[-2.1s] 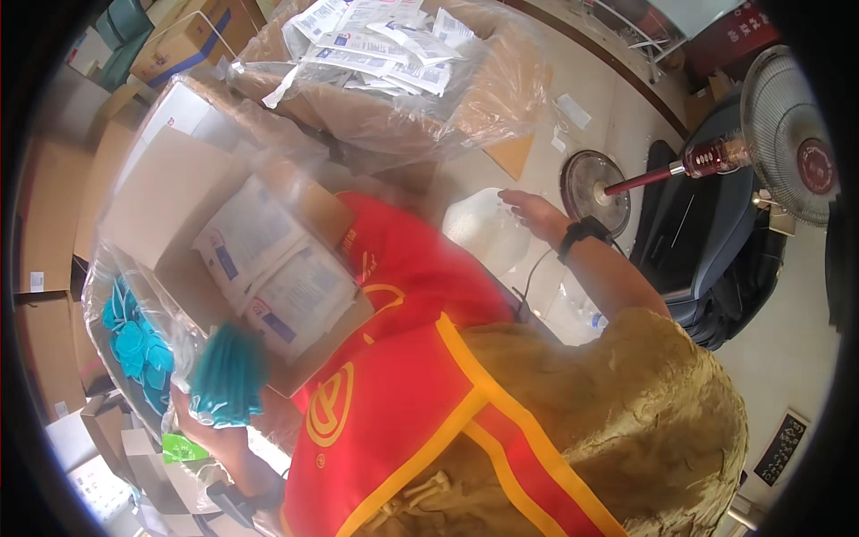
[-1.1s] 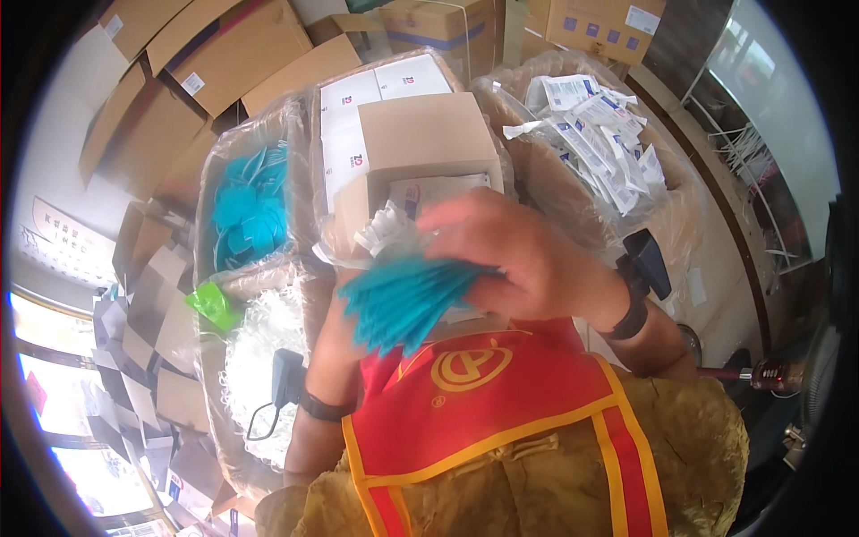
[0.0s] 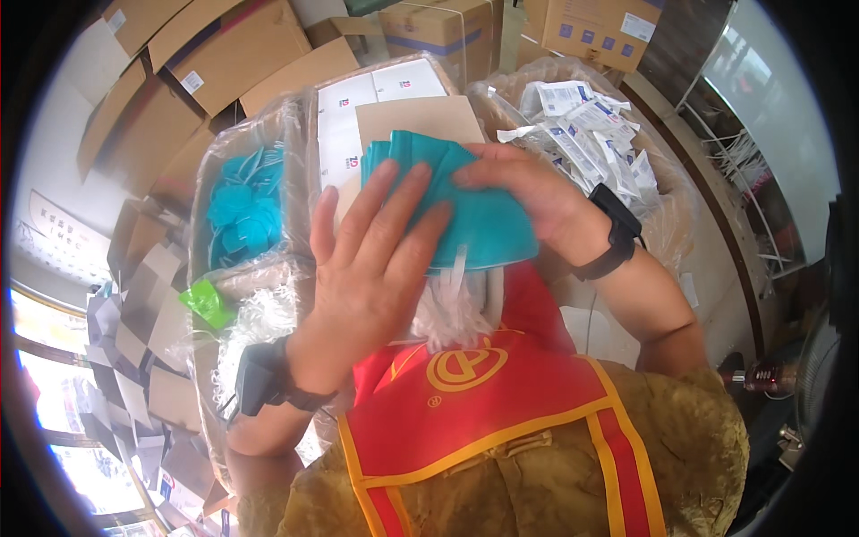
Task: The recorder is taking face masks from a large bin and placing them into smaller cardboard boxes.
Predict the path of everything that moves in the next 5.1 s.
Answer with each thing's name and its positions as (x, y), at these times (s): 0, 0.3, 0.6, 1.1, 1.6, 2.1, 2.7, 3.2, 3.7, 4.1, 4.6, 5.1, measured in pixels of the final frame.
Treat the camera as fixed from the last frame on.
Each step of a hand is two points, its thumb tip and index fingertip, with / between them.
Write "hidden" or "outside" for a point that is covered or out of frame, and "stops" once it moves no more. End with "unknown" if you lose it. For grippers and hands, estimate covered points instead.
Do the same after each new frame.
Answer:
stack of teal face masks: (456, 204) (429, 223) (408, 254) (401, 322) (438, 297) (302, 272) (359, 214) (385, 196) (383, 205) (456, 278) (408, 394) (302, 268)
bundle of white elastic straps: (451, 306) (428, 269) (410, 287) (441, 324) (439, 355) (565, 224) (393, 304) (413, 288) (422, 294) (434, 391) (623, 457) (548, 226)
left hand: (405, 253)/(435, 209) (390, 267)/(391, 231) (384, 294)/(366, 272) (395, 341)/(380, 313) (426, 371)/(428, 338) (284, 333)/(282, 309) (340, 268)/(340, 253) (372, 257)/(370, 238) (366, 257)/(361, 233) (436, 350)/(434, 316) (358, 452)/(365, 445) (295, 296)/(280, 286)
right hand: (459, 172)/(430, 169) (480, 211)/(438, 234) (432, 321)/(414, 291) (485, 333)/(487, 334) (436, 373)/(459, 386) (554, 235)/(542, 249) (405, 319)/(394, 306) (385, 276)/(376, 267) (446, 318)/(444, 319) (459, 432)/(425, 411) (644, 483)/(603, 461) (528, 266)/(527, 252)

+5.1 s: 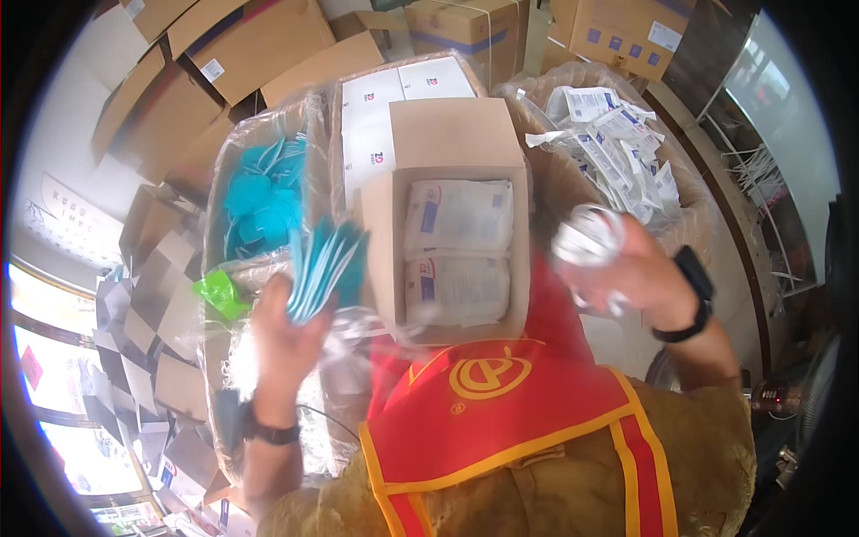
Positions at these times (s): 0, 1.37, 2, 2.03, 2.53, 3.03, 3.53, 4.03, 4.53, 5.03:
stack of teal face masks: (326, 268) (435, 307) (212, 318) (220, 319) (413, 201) (452, 282) (293, 335) (260, 220) stops
bundle of white elastic straps: (588, 242) (500, 325) (710, 283) (693, 278) (464, 250) (510, 263) (624, 289) (529, 290) (425, 282) (243, 336)
left hand: (317, 298)/(302, 287) (421, 322)/(427, 292) (231, 342)/(215, 332) (244, 335)/(230, 324) (368, 246)/(389, 223) (453, 306)/(450, 274) (297, 363)/(307, 340) (237, 233)/(244, 235) (437, 299)/(411, 248) (240, 340)/(223, 313)
right hand: (566, 282)/(564, 266) (497, 377)/(479, 339) (704, 309)/(688, 304) (673, 303)/(659, 295) (475, 272)/(428, 244) (496, 313)/(489, 288) (604, 321)/(611, 309) (517, 308)/(519, 301) (426, 286)/(416, 309) (436, 314)/(420, 299)

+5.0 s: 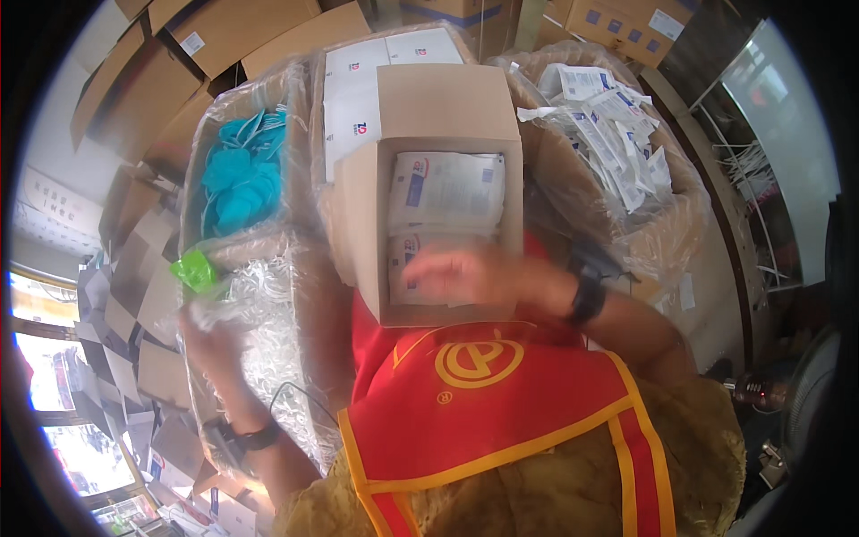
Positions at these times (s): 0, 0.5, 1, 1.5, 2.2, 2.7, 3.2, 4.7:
white printed mask packet: (447, 189) (437, 198) (452, 253) (440, 289) (440, 298) (442, 310) (454, 319) (462, 294)
left hand: (219, 322)/(201, 293) (327, 291)/(319, 279) (388, 277)/(384, 264) (404, 254)/(405, 249) (389, 281)/(392, 253) (406, 265)/(410, 273) (349, 259)/(338, 238) (421, 297)/(410, 280)
right hand: (423, 292)/(407, 276) (442, 202)/(431, 168) (435, 232)/(432, 209) (422, 266)/(425, 257) (454, 277)/(460, 274) (442, 284)/(442, 281) (472, 296)/(473, 292) (511, 261)/(498, 247)

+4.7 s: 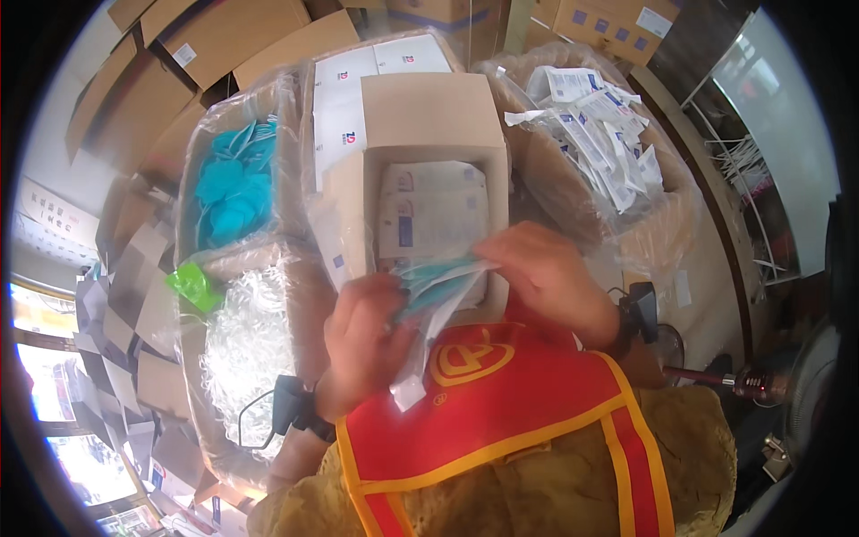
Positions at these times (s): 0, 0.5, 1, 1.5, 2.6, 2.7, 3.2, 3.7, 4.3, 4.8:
white printed mask packet: (443, 302) (447, 292) (471, 289) (635, 107) (572, 86) (572, 86) (572, 86) (572, 86) hidden hidden
teal face mask: (432, 282) (425, 278) (387, 287) (369, 207) (381, 249) (364, 283) (316, 352) (350, 343) (349, 326) (367, 376)
white printed mask packet: (432, 208) (432, 208) (432, 208) (432, 208) (432, 208) (432, 208) (427, 215) (411, 286) (438, 294) (427, 324)
left hand: (406, 306)/(393, 290) (396, 298)/(399, 270) (386, 299)/(383, 277) (347, 235)/(328, 208) (286, 249)/(333, 229) (284, 258)/(313, 273) (250, 272)/(265, 307) (338, 257)/(345, 265) (322, 249)/(330, 259) (382, 334)/(397, 316)
right hand: (494, 268)/(480, 255) (496, 262)/(481, 249) (524, 264)/(511, 253) (644, 128)/(641, 124) (424, 247)/(423, 231) (390, 297)/(385, 270) (423, 213)/(415, 185) (406, 268)/(413, 254) (420, 350)/(419, 343) (429, 306)/(427, 298)

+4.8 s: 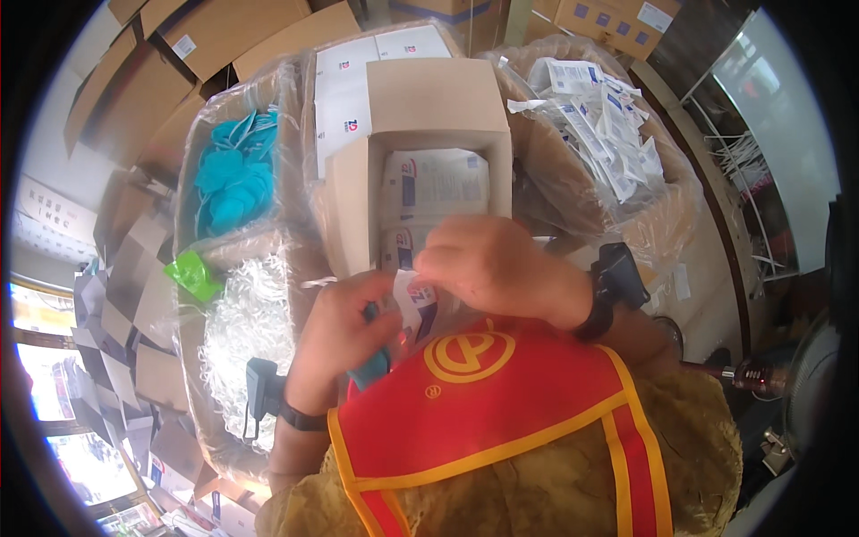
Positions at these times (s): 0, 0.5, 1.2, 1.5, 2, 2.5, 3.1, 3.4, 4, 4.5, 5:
teal face mask: (370, 360) (286, 361) (300, 361) (311, 361) (309, 359) (320, 347) (382, 328) (391, 331) (376, 330) (362, 337) (343, 344)
white printed mask packet: (432, 303) (480, 246) (444, 251) (444, 243) (466, 286) (453, 250) (457, 284) (497, 260) (477, 293) (471, 311) (520, 278)
teal face mask: hidden (304, 248) (335, 310) (355, 314) (345, 308) (325, 335) (389, 319) (399, 322) (381, 323) (366, 330) (349, 339)
white printed mask packet: (405, 247) (405, 247) (405, 247) (405, 247) (405, 247) (419, 246) (415, 279) (415, 280) (413, 278) (413, 297) (510, 275)
teal face mask: hidden hidden hidden hidden hidden hidden hidden hidden (416, 243) (404, 259) (386, 257)
left hand: (386, 316)/(401, 298) (258, 287)/(256, 278) (283, 294)/(279, 279) (313, 291)/(311, 280) (286, 280)/(295, 288) (269, 274)/(290, 306) (387, 250)/(385, 258) (380, 246)/(381, 264) (356, 249)/(357, 261) (357, 259)/(357, 253) (317, 265)/(327, 253)
right hand: (434, 285)/(432, 277) (452, 198)/(465, 197) (419, 219)/(410, 198) (417, 217)/(422, 209) (432, 286)/(437, 281) (422, 228)/(420, 212) (416, 260)/(427, 250) (434, 299)/(437, 294) (446, 270)/(439, 254) (449, 265)/(450, 256) (509, 230)/(500, 202)

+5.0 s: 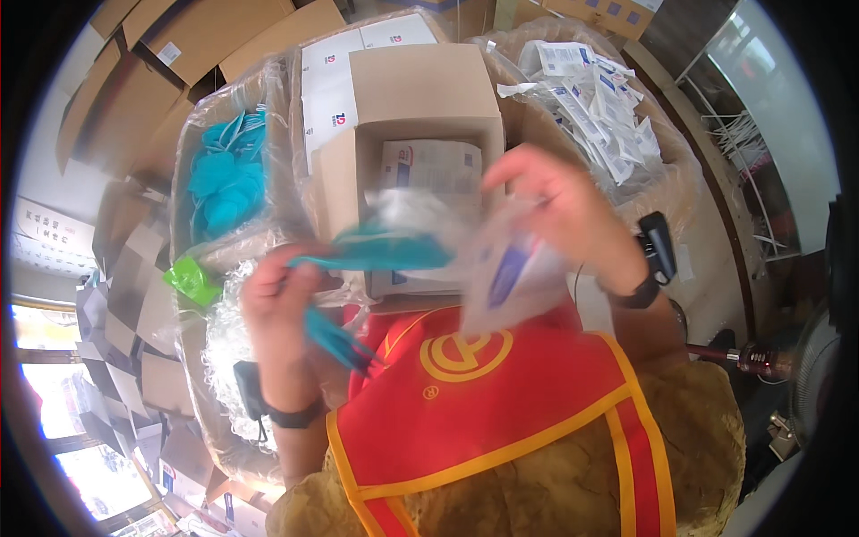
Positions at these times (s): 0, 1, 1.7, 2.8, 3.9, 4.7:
teal face mask: (338, 341) (338, 341) (390, 339) hidden (371, 381) (348, 297)
white printed mask packet: (517, 268) (494, 262) (492, 299) (480, 300) (527, 298) (640, 114)
teal face mask: (344, 336) (343, 336) (395, 334) hidden hidden (356, 290)
white printed mask packet: (503, 268) (468, 270) (465, 303) (446, 304) (496, 304) (624, 98)
teal face mask: (378, 251) (335, 329) (390, 328) hidden hidden (352, 283)
white printed mask packet: (416, 275) (406, 268) (441, 290) (419, 286) (471, 299) (617, 76)
teal face mask: hidden hidden hidden (447, 259) (421, 299) (379, 204)
left hand: (309, 261)/(319, 249) (334, 261)/(327, 257) (394, 266)/(391, 259) (352, 285)/(356, 257) (399, 321)/(409, 286) (323, 215)/(311, 206)
right hand: (505, 219)/(494, 190) (442, 244)/(441, 236) (437, 257)/(433, 249) (483, 299)/(481, 289) (499, 261)/(493, 239) (648, 86)/(650, 69)

